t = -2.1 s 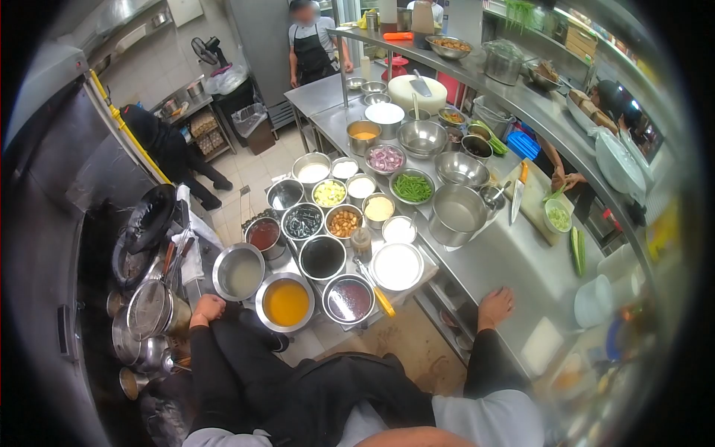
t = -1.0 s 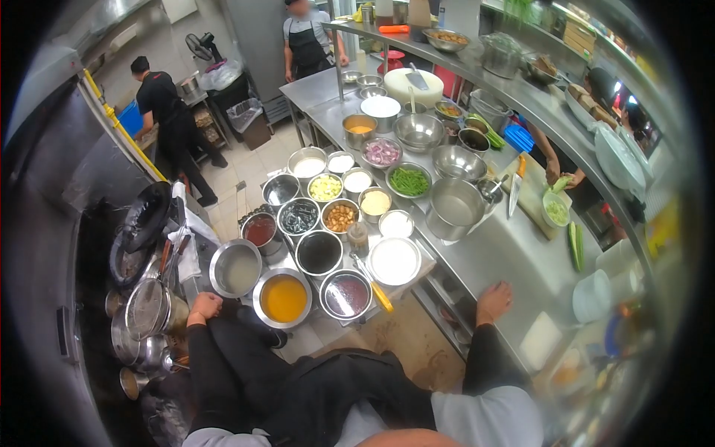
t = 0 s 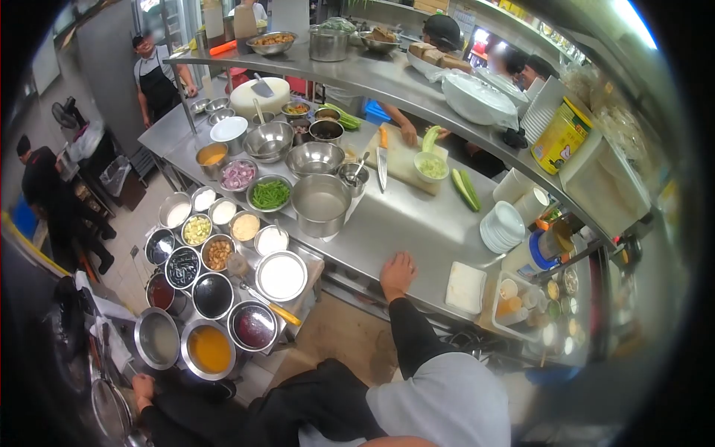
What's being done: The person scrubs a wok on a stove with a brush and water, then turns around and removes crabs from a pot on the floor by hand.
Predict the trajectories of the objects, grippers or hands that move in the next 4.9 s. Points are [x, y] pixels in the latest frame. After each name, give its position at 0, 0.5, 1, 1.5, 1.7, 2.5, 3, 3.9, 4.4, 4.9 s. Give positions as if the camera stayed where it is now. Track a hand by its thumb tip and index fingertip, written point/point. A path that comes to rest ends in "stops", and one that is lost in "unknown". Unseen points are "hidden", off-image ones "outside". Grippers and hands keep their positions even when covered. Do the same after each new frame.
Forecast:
left hand: [147, 377]/[149, 378] [150, 378]/[152, 379] [152, 373]/[155, 374] [149, 370]/[152, 373] [148, 371]/[150, 373] [155, 387]/[151, 391] [164, 390]/[167, 395] [173, 392]/[154, 392] [165, 381]/[164, 387] [150, 371]/[152, 371]

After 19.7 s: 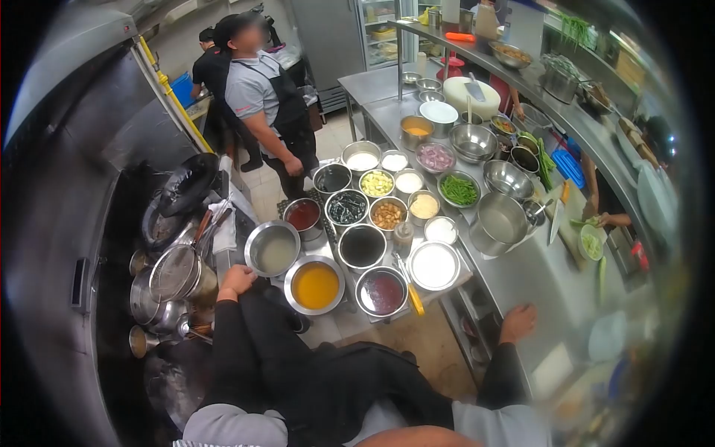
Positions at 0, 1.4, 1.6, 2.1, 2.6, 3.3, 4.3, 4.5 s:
left hand: [254, 275]/[253, 276] [258, 291]/[244, 287] [252, 288]/[246, 291] [245, 292]/[248, 297] [242, 285]/[241, 290] [251, 286]/[244, 290] [249, 282]/[244, 284] [255, 283]/[245, 283]

